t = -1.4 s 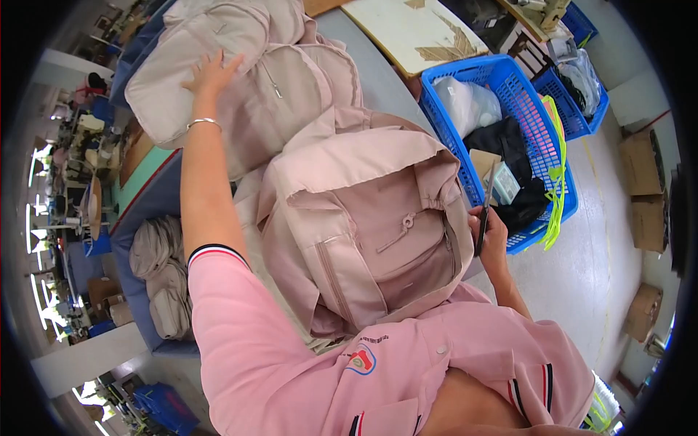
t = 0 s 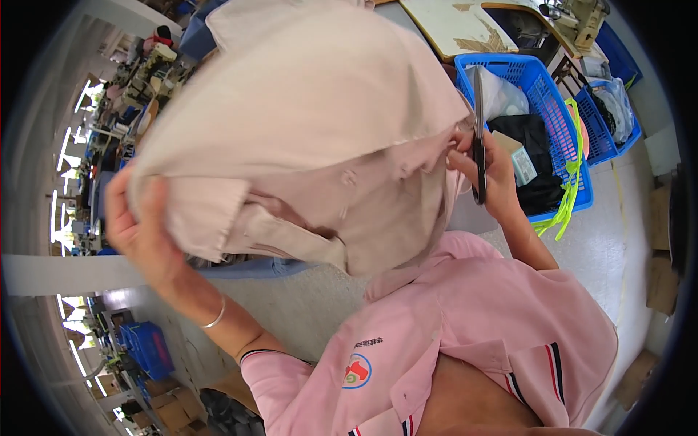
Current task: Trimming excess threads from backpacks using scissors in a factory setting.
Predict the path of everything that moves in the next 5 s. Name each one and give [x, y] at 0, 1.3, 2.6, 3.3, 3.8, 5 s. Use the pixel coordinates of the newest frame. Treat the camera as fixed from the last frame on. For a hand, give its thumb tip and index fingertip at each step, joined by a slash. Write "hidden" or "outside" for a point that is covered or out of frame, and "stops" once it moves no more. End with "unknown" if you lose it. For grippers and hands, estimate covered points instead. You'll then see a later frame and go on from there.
black-handled scissors: [479, 142] [465, 152] [402, 92] [416, 87] [419, 103] [392, 124]
inside-out beige backpack: hidden [367, 199] [353, 190] [364, 175] [359, 181] [353, 189]
open beige backpack shell: [316, 142] [335, 95] stops
left hand: [149, 180]/[136, 167] [351, 112]/[352, 106] [356, 141]/[345, 141] [295, 129]/[289, 128] [284, 137]/[280, 131] [285, 149]/[281, 142]
right hand: [452, 156]/[458, 149] [441, 167]/[452, 151] [384, 132]/[391, 108] [408, 114]/[415, 95] [430, 128]/[430, 84] [404, 139]/[400, 106]

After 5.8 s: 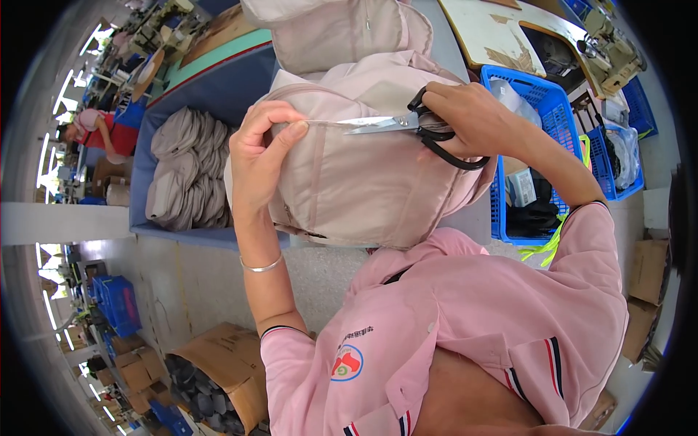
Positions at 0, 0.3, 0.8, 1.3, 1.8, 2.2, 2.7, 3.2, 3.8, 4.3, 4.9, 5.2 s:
black-handled scissors: [418, 123] [416, 122] [418, 124] [409, 126] [406, 119] [381, 112] [391, 94] [359, 89] [479, 168] [463, 130] [421, 139] [451, 146]
inside-out beige backpack: [360, 178] [361, 178] [361, 179] [360, 181] [352, 178] [343, 178] [346, 165] [345, 178] [265, 192] [358, 200] [357, 201] [364, 209]
right hand: [422, 145]/[437, 109] [425, 149]/[433, 107] [425, 147]/[440, 115] [419, 149]/[433, 117] [410, 148]/[431, 114] [386, 146]/[410, 104] [386, 114]/[406, 88] [312, 90]/[318, 77] [455, 190]/[449, 179] [447, 156]/[458, 125] [417, 161]/[428, 138] [441, 180]/[461, 143]

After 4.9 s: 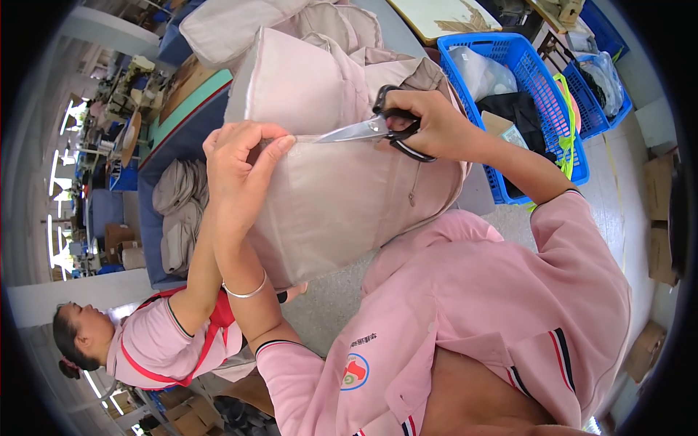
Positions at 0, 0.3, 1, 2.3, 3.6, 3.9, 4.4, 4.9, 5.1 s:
black-handled scissors: [384, 126] [415, 124] [403, 151] [382, 148] [391, 135] [391, 142] [385, 146] [381, 153] [384, 181]
inside-out beige backpack: [338, 202] [343, 197] [366, 234] [251, 313] [139, 29] outside outside [215, 42] [215, 42]
inside-out beige backpack: [300, 85] [300, 85] [300, 85] [300, 85] [310, 112] [315, 115] [307, 115] [321, 115] [332, 142]
left hand: [286, 142]/[279, 141] [282, 155]/[275, 154] [281, 173]/[276, 172] [229, 194]/[231, 177] [64, 92]/[72, 87] outside [242, 20]/[222, 13] [276, 70]/[278, 67] [283, 84]/[283, 80]
right hand: [386, 148]/[391, 123] [415, 160]/[425, 118] [413, 185]/[421, 134] [391, 181]/[404, 138] [392, 158]/[385, 131] [393, 165]/[371, 132] [389, 158]/[366, 132] [389, 173]/[375, 144] [388, 206]/[382, 173]

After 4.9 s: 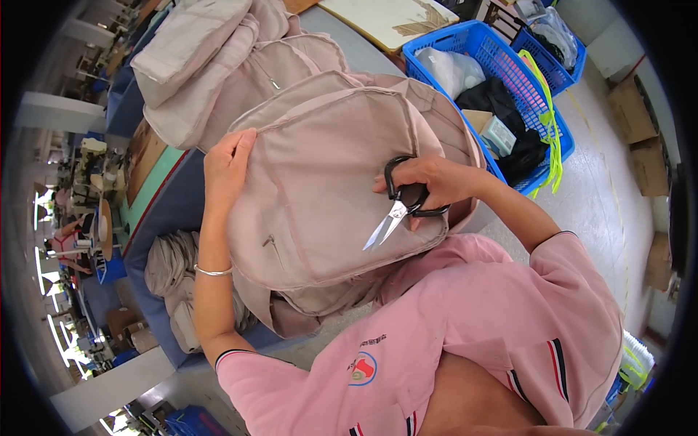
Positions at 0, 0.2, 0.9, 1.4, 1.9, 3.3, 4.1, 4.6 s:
black-handled scissors: [401, 205] [414, 234] [440, 130] [423, 137] [416, 149] [397, 165] [382, 167] [377, 164]
inside-out beige backpack: [333, 185] [354, 214] [379, 251] [382, 250] [383, 253] [377, 254] [377, 256] [370, 254]
left hand: [255, 135]/[255, 130] [273, 155]/[270, 148] [287, 214]/[279, 210] [313, 213]/[291, 211] [312, 216]/[297, 222] [307, 235]/[304, 223] [305, 235]/[291, 206] [267, 241]/[260, 237]
right hand: [415, 224]/[393, 196] [425, 259]/[409, 226] [422, 167]/[429, 141] [443, 145]/[434, 116] [438, 178]/[429, 116] [418, 178]/[419, 142] [403, 181]/[406, 142] [400, 194]/[402, 142]

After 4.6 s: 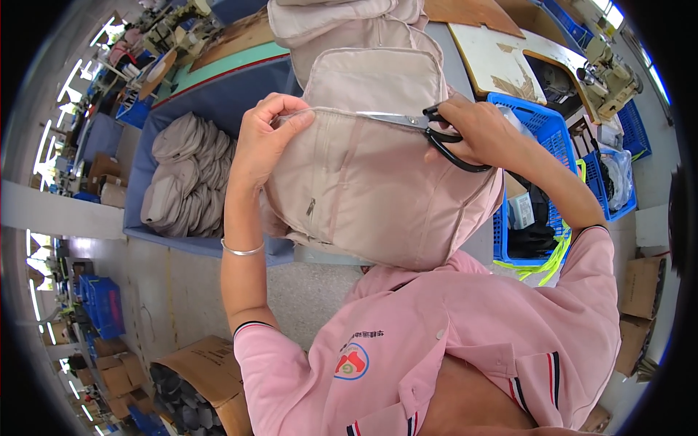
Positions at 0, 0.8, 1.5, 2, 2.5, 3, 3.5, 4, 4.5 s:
black-handled scissors: [425, 124] [446, 86] [480, 111] [500, 115] [522, 126] [519, 154] [484, 188] stops
inside-out beige backpack: [376, 191] [383, 183] [384, 177] [383, 181] [422, 186] [423, 187] [428, 183] [422, 184] [422, 183]
left hand: [311, 119]/[307, 116] [294, 194]/[294, 201] [359, 249]/[360, 247] [320, 236]/[323, 247] [474, 167]/[481, 153] [485, 136]/[479, 133] [483, 128]/[479, 129] [482, 124]/[480, 126] [481, 123]/[479, 126]
right hand: [430, 154]/[451, 123] [435, 105]/[457, 105] [469, 138]/[480, 127] [482, 133]/[480, 122] [501, 134]/[508, 131] [501, 165]/[501, 160] [465, 203]/[487, 202] stops

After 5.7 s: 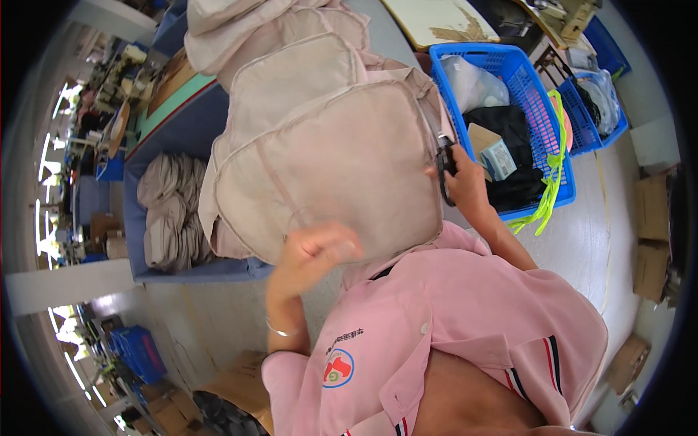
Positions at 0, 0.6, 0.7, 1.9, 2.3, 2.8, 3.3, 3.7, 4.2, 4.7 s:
black-handled scissors: [445, 158] [404, 80] [407, 94] [363, 124] [374, 122] [365, 139] [353, 141] [345, 142] [343, 135] [328, 136]
inside-out beige backpack: [333, 174] [298, 196] [283, 198] [312, 222] [296, 215] [296, 217] [291, 214] [290, 213] [281, 211] [278, 214]
left hand: [348, 244]/[354, 251] [276, 261]/[271, 251] [255, 264]/[247, 253] [291, 146]/[291, 139] [238, 150]/[234, 151] [238, 154]/[233, 153] [240, 151]/[236, 153] [246, 149]/[243, 148] [218, 143]/[214, 145] [218, 146]/[217, 148]
right hand: [428, 168]/[447, 160] [379, 101]/[387, 87] [379, 115]/[387, 101] [356, 153]/[357, 137] [372, 156]/[378, 133] [381, 165]/[380, 126] [357, 173]/[376, 135] [350, 180]/[371, 139] [348, 172]/[366, 129] [334, 172]/[351, 131]

